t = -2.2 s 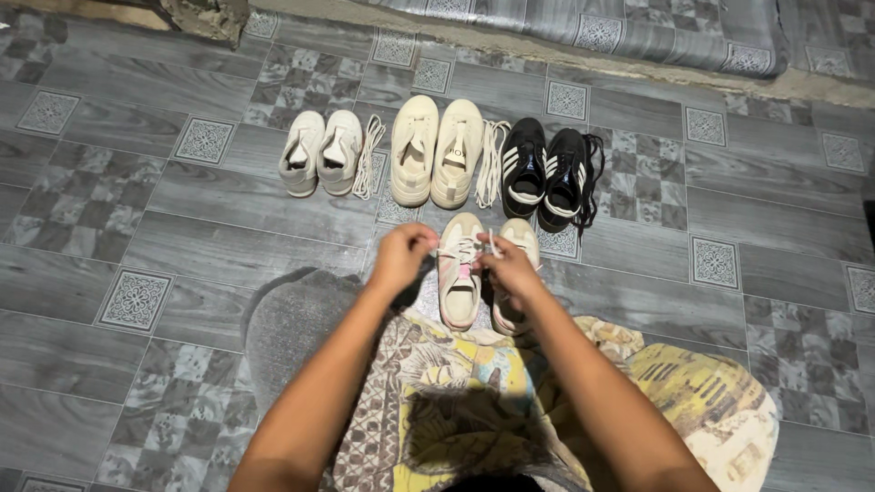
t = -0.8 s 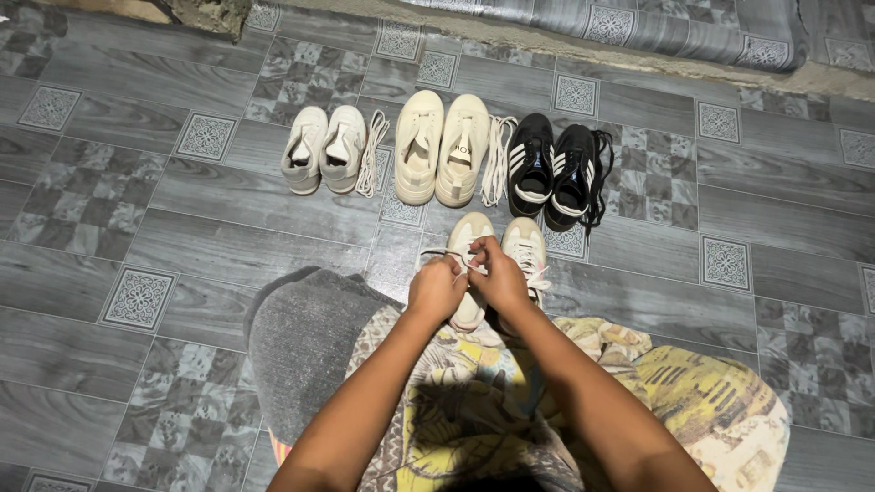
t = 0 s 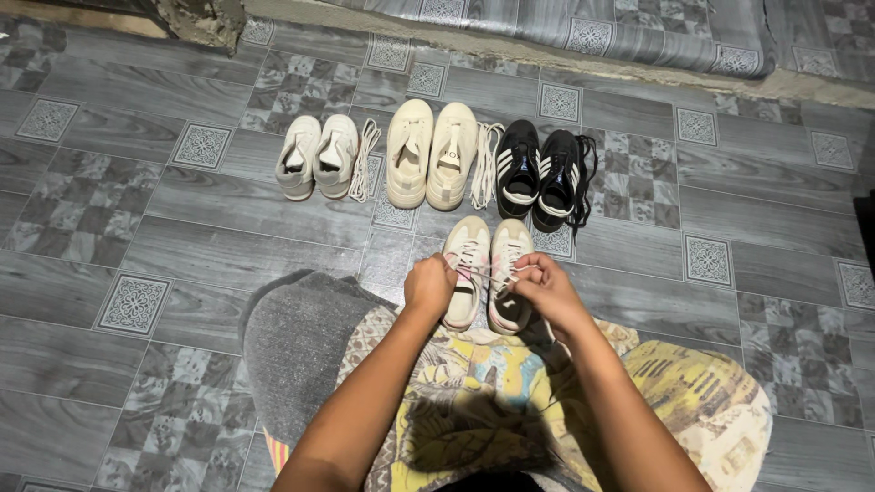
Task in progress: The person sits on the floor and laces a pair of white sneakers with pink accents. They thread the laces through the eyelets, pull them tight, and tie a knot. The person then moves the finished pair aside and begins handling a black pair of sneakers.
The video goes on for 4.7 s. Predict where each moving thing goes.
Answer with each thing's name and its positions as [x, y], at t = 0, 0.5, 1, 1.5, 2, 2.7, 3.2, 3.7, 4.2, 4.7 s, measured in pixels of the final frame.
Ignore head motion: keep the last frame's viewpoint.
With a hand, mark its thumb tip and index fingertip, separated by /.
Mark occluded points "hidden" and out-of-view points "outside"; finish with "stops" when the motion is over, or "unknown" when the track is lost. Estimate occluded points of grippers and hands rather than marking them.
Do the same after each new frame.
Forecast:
white shoelace: [474, 271] [478, 273] [485, 270] [487, 276] [489, 276] [496, 273] [498, 274] [499, 277] [497, 256] [473, 262]
left hand: [449, 272]/[445, 271] [446, 259]/[438, 255] [462, 271]/[446, 261] [463, 260]/[451, 258] [453, 258]/[448, 255] [466, 276]/[459, 266] [465, 281]/[457, 260] [464, 279]/[459, 261] [470, 261]/[470, 254] [412, 259]/[407, 248]
right hand: [517, 284]/[516, 267] [533, 298]/[525, 284] [543, 287]/[535, 282] [553, 294]/[543, 292] [551, 288]/[541, 286] [558, 290]/[554, 288] [576, 288]/[566, 289] [587, 295]/[579, 295] [552, 261]/[543, 262] [568, 233]/[564, 213]

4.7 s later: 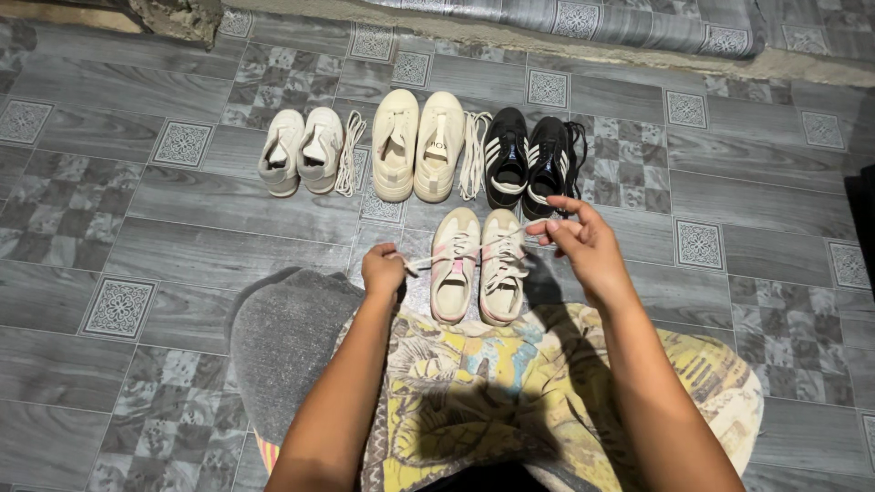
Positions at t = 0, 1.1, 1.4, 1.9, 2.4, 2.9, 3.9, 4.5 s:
left hand: [400, 253]/[394, 242] [484, 259]/[490, 257] [492, 285]/[500, 279] [500, 302]/[511, 298] [464, 289]/[468, 287] [456, 267]/[457, 269] [459, 275]/[460, 269] [460, 276]/[459, 269]
right hand: [552, 222]/[547, 202] [532, 285]/[537, 280] [533, 306]/[532, 302] [491, 263]/[484, 282] [475, 252]/[472, 264] [497, 226]/[484, 230] [481, 242]/[476, 242] [479, 244]/[474, 243]

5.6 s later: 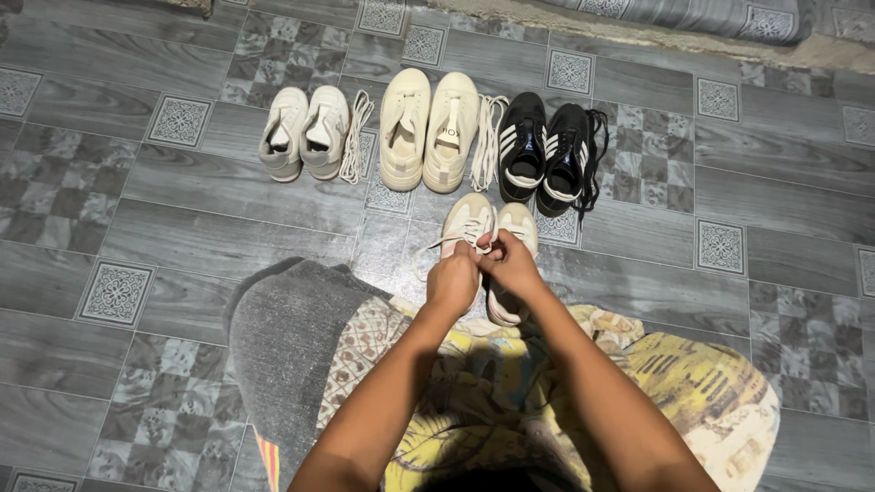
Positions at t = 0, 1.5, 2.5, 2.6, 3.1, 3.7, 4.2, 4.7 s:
left hand: [472, 254]/[466, 255] [443, 248]/[454, 253] [449, 254]/[446, 252] [449, 253]/[446, 251] [464, 255]/[460, 251] [462, 262]/[452, 263] stops
right hand: [476, 258]/[482, 246] [482, 253]/[489, 243] [463, 265]/[472, 253] [463, 265]/[471, 252] [464, 259]/[471, 254] [477, 268]/[482, 262] [519, 292]/[526, 284] [532, 303]/[533, 295]

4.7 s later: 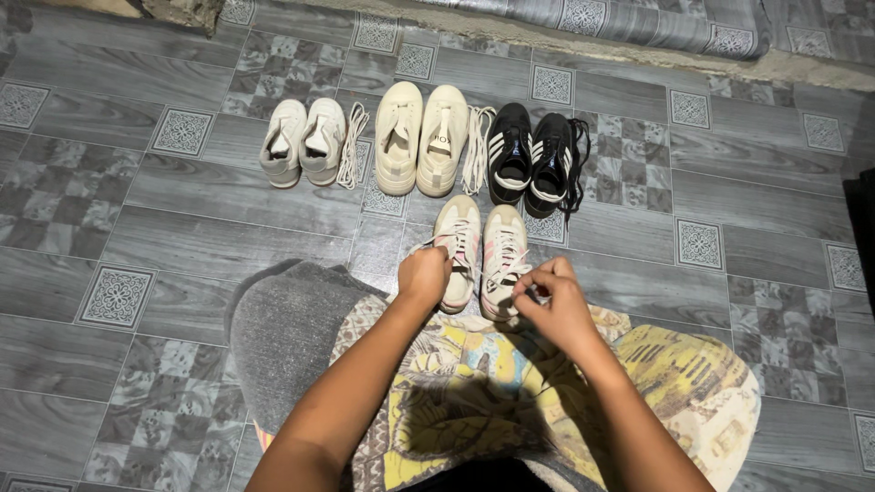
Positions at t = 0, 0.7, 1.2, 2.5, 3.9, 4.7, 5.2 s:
white shoelace: [463, 254] [453, 247] [456, 246] [476, 232] [462, 248] [461, 246] [458, 253]
left hand: [451, 261]/[442, 264] [424, 258]/[413, 240] [422, 248]/[415, 248] [487, 215]/[491, 206] [464, 265]/[461, 257] [444, 270]/[449, 264] [431, 262]/[433, 255]
right hand: [518, 298]/[519, 291] [476, 296]/[477, 292] [465, 298]/[468, 297] [494, 227]/[484, 231] [471, 260]/[476, 253] [465, 270]/[473, 255] [466, 271]/[477, 258]

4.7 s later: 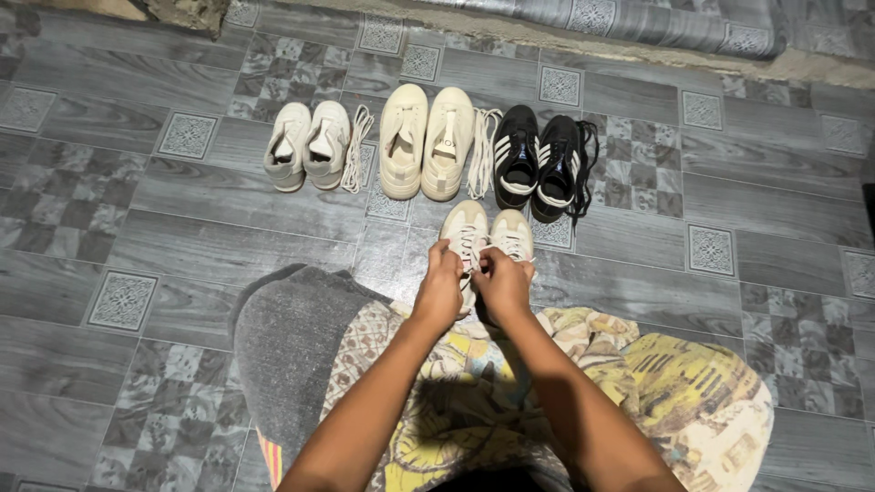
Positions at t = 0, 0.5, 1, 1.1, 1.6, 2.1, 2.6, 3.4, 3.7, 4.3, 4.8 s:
white shoelace: [468, 251] [464, 259] [465, 264] [464, 263] [465, 264] [466, 264] [483, 242] [479, 242] [472, 246] [474, 248] [474, 241]
left hand: [451, 275]/[456, 269] [436, 267]/[439, 260] [451, 268]/[454, 269] [445, 258]/[448, 258] [424, 252]/[426, 252] [451, 242]/[452, 239] [484, 227]/[483, 226] [471, 234]/[472, 222] [429, 215]/[435, 209] [436, 221]/[438, 215] [481, 219]/[478, 212]
right hand: [471, 275]/[479, 260] [473, 276]/[483, 263] [469, 275]/[483, 266] [471, 275]/[482, 266] [461, 304]/[469, 303] [474, 284]/[486, 289] [491, 245]/[497, 242] [492, 243]/[498, 224] [538, 209]/[531, 210] [508, 212]/[504, 206] [480, 219]/[481, 229]

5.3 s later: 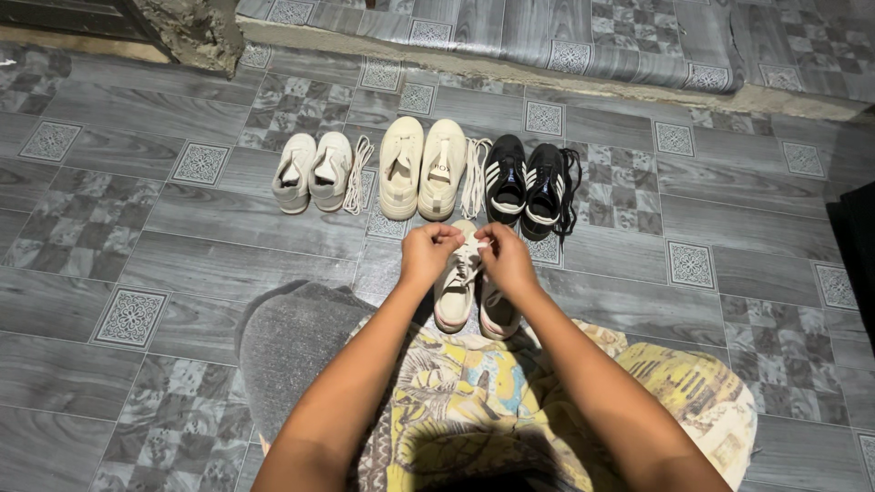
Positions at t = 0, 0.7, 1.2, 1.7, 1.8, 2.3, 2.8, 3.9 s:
white shoelace: [466, 256] [470, 254] [466, 255] [454, 262] [452, 263] [453, 270] stops
left hand: [461, 240]/[457, 236] [468, 258]/[467, 251] [443, 239]/[439, 233] [386, 244]/[383, 243] [379, 245]/[377, 244] [376, 255]/[373, 256] [445, 272]/[445, 263] [438, 266]/[445, 268]
right hand: [481, 248]/[480, 236] [477, 249]/[478, 239] [500, 235]/[504, 227] [519, 247]/[522, 241] [525, 248]/[527, 244] [527, 264]/[529, 259] [473, 277]/[477, 272] [472, 268]/[465, 269]

